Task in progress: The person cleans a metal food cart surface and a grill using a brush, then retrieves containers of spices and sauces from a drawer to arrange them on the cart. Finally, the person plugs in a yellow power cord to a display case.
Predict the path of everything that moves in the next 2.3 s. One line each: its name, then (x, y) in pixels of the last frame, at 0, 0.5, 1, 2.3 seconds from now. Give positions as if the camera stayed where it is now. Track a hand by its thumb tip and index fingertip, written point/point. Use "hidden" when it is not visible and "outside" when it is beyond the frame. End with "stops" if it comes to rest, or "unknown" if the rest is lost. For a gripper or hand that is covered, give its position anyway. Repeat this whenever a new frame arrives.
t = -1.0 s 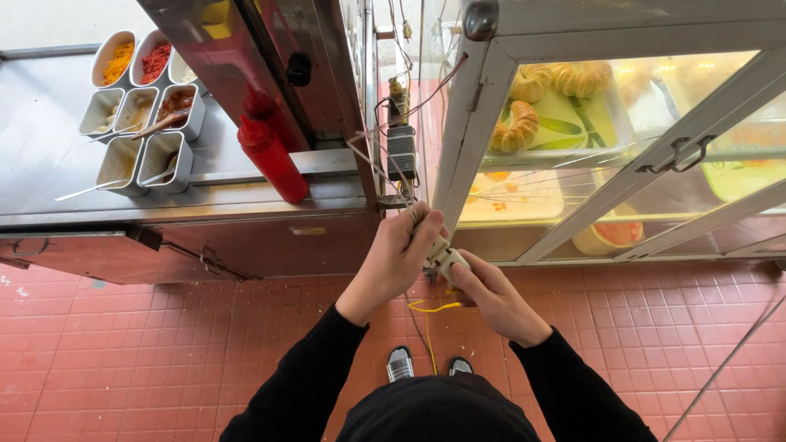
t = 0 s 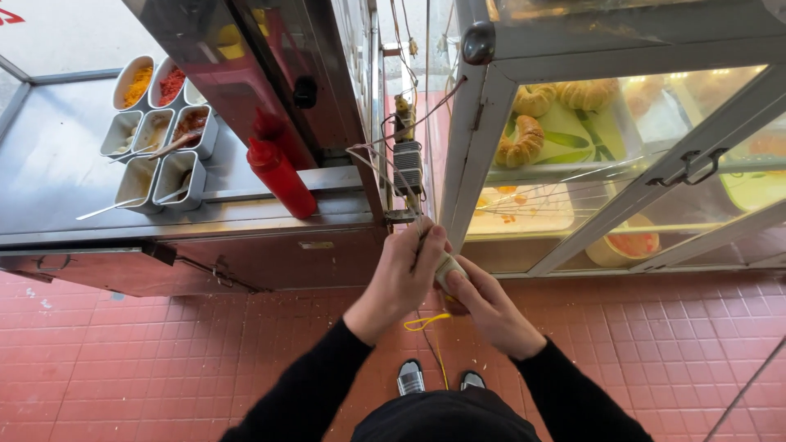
yellow power cord with white socket: (448, 271) (430, 321) (434, 319) outside
white plug with thin pale cable: (422, 227) (394, 192) hidden hidden
left hand: (440, 230)/(451, 252) (436, 196)/(429, 208) (442, 214)/(443, 214) unknown
right hand: (450, 269)/(446, 294) (506, 287)/(499, 276) (525, 354)/(518, 341) outside

